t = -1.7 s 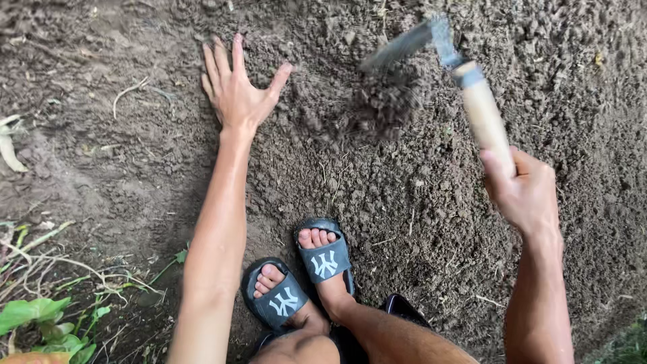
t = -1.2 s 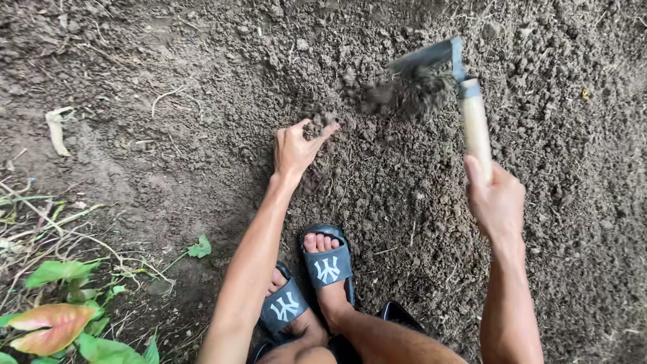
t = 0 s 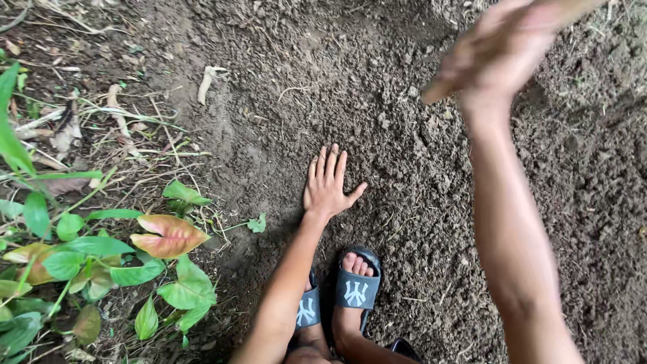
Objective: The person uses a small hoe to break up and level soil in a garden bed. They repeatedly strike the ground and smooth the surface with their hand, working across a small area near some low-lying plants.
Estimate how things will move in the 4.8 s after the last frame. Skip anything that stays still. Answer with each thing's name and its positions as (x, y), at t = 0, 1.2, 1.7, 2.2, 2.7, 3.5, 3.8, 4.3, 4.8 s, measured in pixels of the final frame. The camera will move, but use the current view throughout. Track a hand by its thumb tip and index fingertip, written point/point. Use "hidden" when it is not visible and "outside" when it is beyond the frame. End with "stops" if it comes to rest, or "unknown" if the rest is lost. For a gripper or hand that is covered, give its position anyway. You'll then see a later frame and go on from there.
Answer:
small hoe with wooden handle: (571, 10) (430, 23) (414, 28) (406, 49) (388, 43) (390, 44) (501, 53) (397, 34) (371, 49)
right hand: (521, 26)/(473, 41) (421, 33)/(387, 65) (414, 40)/(392, 71) (414, 89)/(406, 109) (390, 73)/(388, 99) (382, 107)/(386, 103) (413, 84)/(412, 101) (396, 102)/(395, 95) (362, 124)/(366, 121)

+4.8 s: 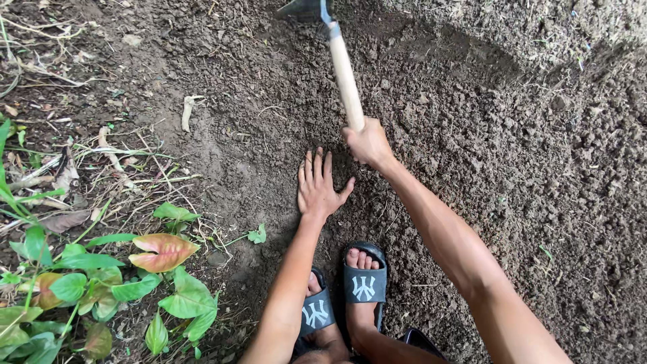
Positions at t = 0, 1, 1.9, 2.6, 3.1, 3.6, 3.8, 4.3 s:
small hoe with wooden handle: (341, 61) (378, 47) (498, 48) (549, 60) (416, 50) (421, 56) (404, 71) (419, 56)
right hand: (345, 132)/(349, 128) (377, 110)/(382, 112) (426, 89)/(427, 101) (453, 84)/(452, 104) (407, 122)/(416, 131) (399, 121)/(402, 130) (397, 142)/(404, 145) (388, 116)/(392, 126)

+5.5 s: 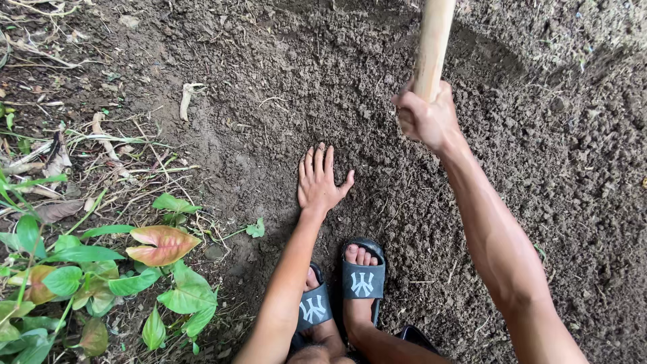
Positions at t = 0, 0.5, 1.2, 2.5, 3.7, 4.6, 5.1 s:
small hoe with wooden handle: (435, 35) (367, 48) (372, 69) (347, 73) (407, 50) (465, 49) (386, 45)
left hand: (351, 173)/(327, 146) (351, 174)/(328, 147) (350, 172)/(326, 146) (336, 166)/(327, 151) stops
right hand: (398, 101)/(401, 102) (369, 118)/(376, 121) (383, 137)/(388, 134) (353, 135)/(360, 136) (401, 104)/(411, 106) (410, 73)/(416, 101) (390, 113)/(393, 111)

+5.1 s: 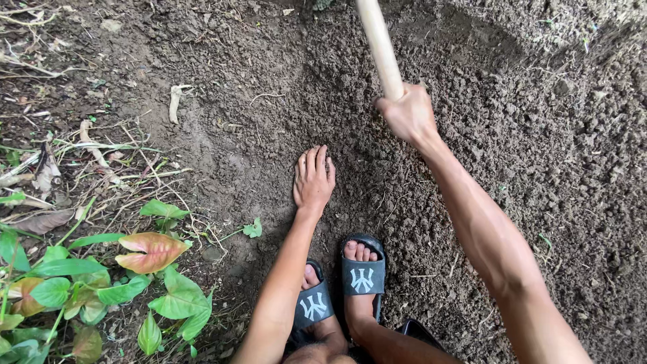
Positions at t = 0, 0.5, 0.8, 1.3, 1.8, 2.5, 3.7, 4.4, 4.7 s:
small hoe with wooden handle: (377, 35) (369, 42) (369, 43) (428, 25) (401, 28) (389, 31) (343, 41) (368, 86) (391, 48)
right hand: (384, 106)/(387, 104) (374, 114)/(380, 106) (381, 114)/(392, 109) (384, 60)/(391, 86) (376, 58)/(388, 74) (360, 65)/(371, 81) (356, 98)/(369, 101) (402, 143)/(415, 156) (402, 86)/(390, 121)

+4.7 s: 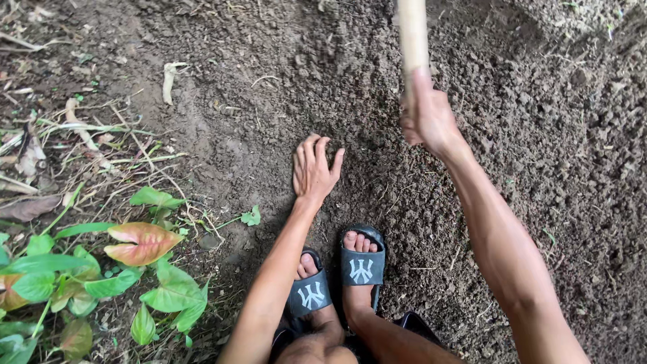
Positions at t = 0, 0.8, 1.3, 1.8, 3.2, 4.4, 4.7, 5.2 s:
small hoe with wooden handle: (412, 30) (534, 171) (453, 193) (505, 115) (458, 159) (644, 163) (467, 181) outside
left hand: (340, 153)/(323, 141) (392, 137)/(362, 111) (357, 129)/(352, 125) (401, 185)/(385, 162) (365, 133)/(338, 110) (345, 113)/(340, 113) (347, 123)/(336, 109) (338, 122)/(326, 119)
right hand: (421, 74)/(405, 111) (533, 253)/(515, 257) (450, 244)/(437, 266) (476, 172)/(452, 194) (465, 214)/(467, 220) (531, 192)/(513, 219) (454, 234)/(446, 243) (576, 90)/(565, 112)

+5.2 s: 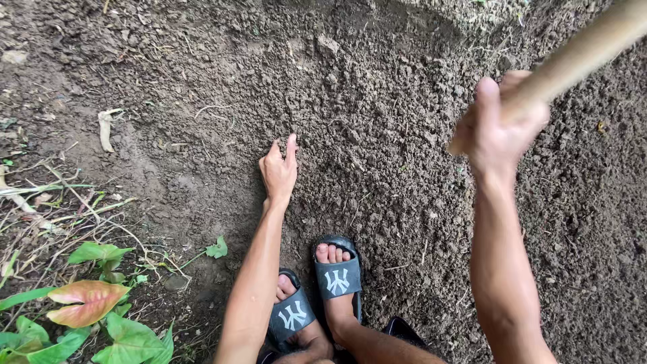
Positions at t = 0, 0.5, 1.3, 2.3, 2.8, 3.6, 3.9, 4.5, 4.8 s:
small hoe with wooden handle: (586, 53) (434, 23) (483, 17) (398, 49) (427, 48) (377, 95) (373, 66) (494, 20) (382, 29)
left hand: (291, 138)/(280, 137) (317, 157)/(301, 141) (321, 159)/(300, 141) (319, 157)/(300, 140) (317, 158)/(299, 142) (310, 151)/(299, 142) (301, 150)/(294, 139) (294, 153)/(292, 135) (296, 153)/(295, 138)
right hand: (484, 77)/(482, 98) (408, 77)/(412, 95) (428, 63)/(429, 83) (384, 109)/(388, 113) (389, 116)/(389, 122) (394, 166)/(398, 160) (365, 140)/(366, 139) (411, 59)/(412, 74) (378, 95)/(386, 95)

